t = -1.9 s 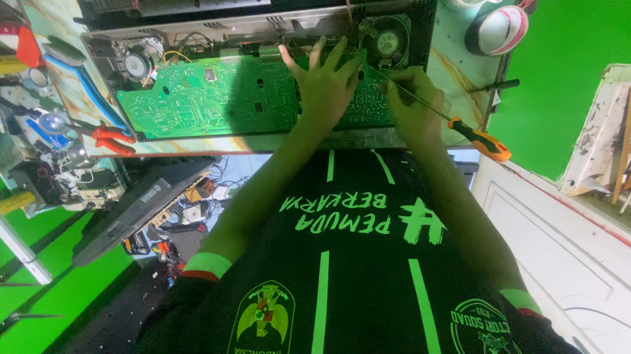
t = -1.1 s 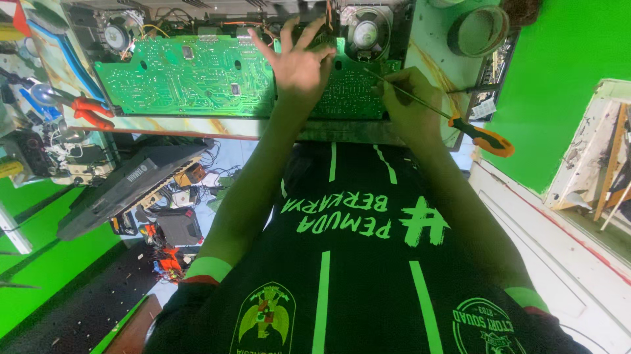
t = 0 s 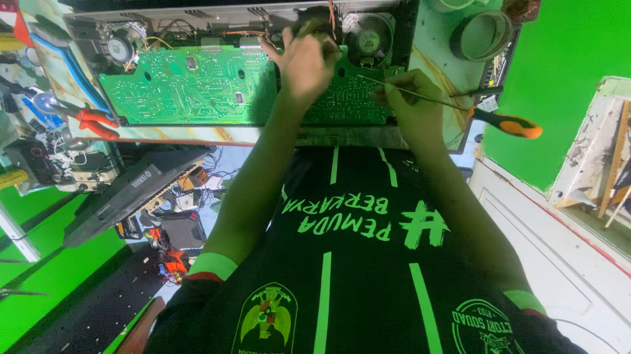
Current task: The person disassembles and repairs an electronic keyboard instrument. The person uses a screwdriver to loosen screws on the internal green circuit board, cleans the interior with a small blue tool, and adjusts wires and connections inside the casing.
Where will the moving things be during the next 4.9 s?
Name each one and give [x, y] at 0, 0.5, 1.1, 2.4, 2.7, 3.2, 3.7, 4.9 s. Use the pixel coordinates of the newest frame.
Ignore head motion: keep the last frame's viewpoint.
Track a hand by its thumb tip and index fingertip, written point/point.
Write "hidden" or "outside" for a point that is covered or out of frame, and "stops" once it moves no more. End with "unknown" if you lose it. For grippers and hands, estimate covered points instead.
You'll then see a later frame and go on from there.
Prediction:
orange and black screwdriver: [458, 108] [465, 108] [465, 108] [461, 107] [456, 108] [441, 103] [419, 96] [380, 103]
left hand: [335, 55]/[331, 55] [331, 68]/[336, 63] [317, 61]/[321, 60] [337, 58]/[334, 52] [339, 55]/[332, 48] [344, 52]/[337, 46] [343, 63]/[339, 53] [354, 99]/[355, 78]
right hand: [389, 87]/[389, 84] [393, 84]/[393, 83] [391, 86]/[391, 85] [392, 84]/[393, 82] [388, 83]/[390, 79] [380, 77]/[382, 72] [366, 70]/[369, 64] [359, 87]/[364, 80]

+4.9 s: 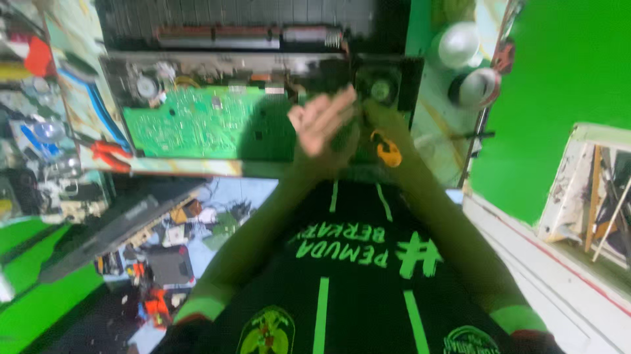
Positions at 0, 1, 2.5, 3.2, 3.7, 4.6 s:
orange and black screwdriver: [376, 135] hidden [383, 159] [387, 146] [389, 136] [390, 127]
left hand: [352, 130]/[354, 113] [382, 145]/[400, 121] [379, 163]/[401, 137] [380, 155]/[406, 134] [379, 128]/[394, 119] [383, 129]/[391, 119]
right hand: [356, 120]/[361, 113] [406, 153]/[391, 141] [370, 165]/[375, 142] [389, 173]/[373, 154] [391, 148]/[392, 125] [390, 135]/[397, 125]

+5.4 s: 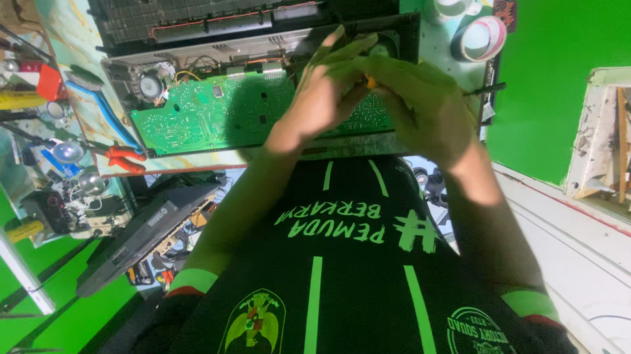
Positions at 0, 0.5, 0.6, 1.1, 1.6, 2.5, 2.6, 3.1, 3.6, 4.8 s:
orange and black screwdriver: [372, 83] [368, 79] [369, 75] [380, 75] [373, 76] [320, 138] [323, 140] [339, 144] [357, 176] [280, 234]
left hand: [369, 86]/[375, 64] [369, 81]/[374, 73] [369, 82]/[378, 70] [378, 75]/[379, 62] [364, 83]/[376, 62] [341, 138]/[337, 129] [342, 141]/[338, 127] [342, 141]/[342, 141] [370, 176]/[370, 162] [236, 259]/[238, 251]
right hand: [382, 87]/[370, 70] [371, 89]/[372, 76] [369, 85]/[372, 67] [387, 72]/[378, 72] [373, 79]/[372, 70] [414, 140]/[418, 133] [418, 136]/[419, 127] [423, 135]/[422, 126] [392, 158]/[384, 150] [305, 216]/[310, 206]

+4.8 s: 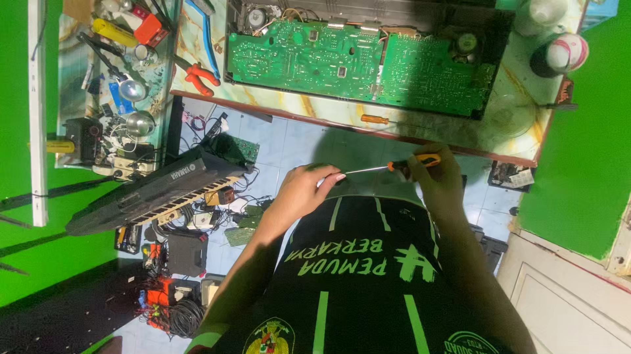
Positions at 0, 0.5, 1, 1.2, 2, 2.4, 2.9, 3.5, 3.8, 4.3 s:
orange and black screwdriver: [385, 167] [340, 175] [361, 139] [367, 108] [349, 50] [351, 98] [412, 95] [441, 68] [422, 74] [387, 94]
left hand: [341, 176]/[340, 173] [322, 185]/[321, 182] [333, 156]/[332, 151] [332, 129]/[331, 123] [252, 76]/[260, 65] [248, 69]/[246, 72] [299, 66]/[297, 37] [303, 75]/[289, 54] [304, 71]/[291, 48] [303, 75]/[292, 47]
right hand: [412, 159]/[417, 152] [368, 167]/[371, 158] [375, 131]/[370, 128] [372, 111]/[367, 117] [312, 68]/[306, 73] [335, 88]/[327, 91] [416, 103]/[415, 102] [444, 86]/[443, 83] [428, 93]/[427, 85] [395, 110]/[392, 100]

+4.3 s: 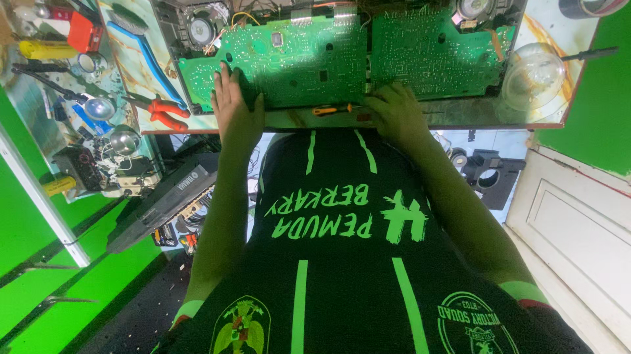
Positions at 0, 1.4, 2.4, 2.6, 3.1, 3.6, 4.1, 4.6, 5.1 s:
orange and black screwdriver: [355, 107] hidden hidden [342, 110] stops
blue cleaning brush: [148, 54] [148, 54] [148, 54] [148, 54] [138, 17] [208, 47] [343, 66] [323, 69] [321, 72]
left hand: [259, 98]/[235, 70] [322, 129]/[328, 115] [168, 67]/[162, 46] [169, 52]/[163, 25] [145, 19]/[138, 4] [185, 41]/[176, 26] [247, 77]/[214, 39] [246, 78]/[216, 46] [260, 84]/[212, 44]
right hand: [372, 112]/[365, 102] [363, 142]/[356, 121] [205, 68]/[198, 50] [182, 62]/[174, 39] [147, 63]/[134, 23] [247, 73]/[232, 36] [338, 71]/[324, 51] [313, 76]/[282, 51] [313, 80]/[291, 53]

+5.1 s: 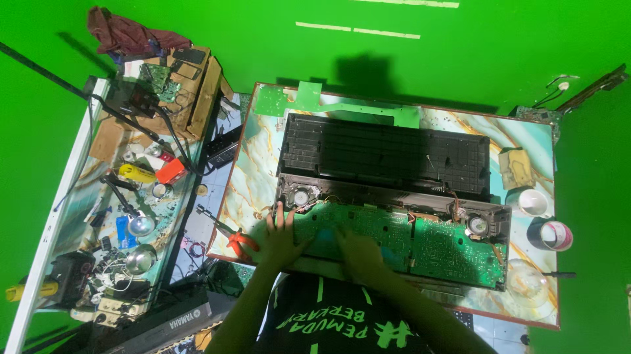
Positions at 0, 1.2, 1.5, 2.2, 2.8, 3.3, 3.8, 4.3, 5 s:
blue cleaning brush: [359, 246] [361, 236] [367, 214] [348, 236] [340, 234] [337, 238] [344, 237] [342, 239] [339, 258]
left hand: [311, 241]/[292, 209] [312, 242]/[293, 212] [314, 242]/[296, 213] [311, 246]/[294, 215] [297, 254]/[299, 224] [291, 258]/[297, 226] [290, 259]/[298, 227] [291, 258]/[298, 226] [288, 255]/[288, 223]
right hand: [352, 250]/[341, 228] [344, 242]/[344, 226] [353, 226]/[352, 212] [338, 241]/[334, 221] [340, 241]/[337, 222] [337, 245]/[338, 225] [337, 237]/[342, 222] [341, 242]/[342, 223] [329, 257]/[321, 240]

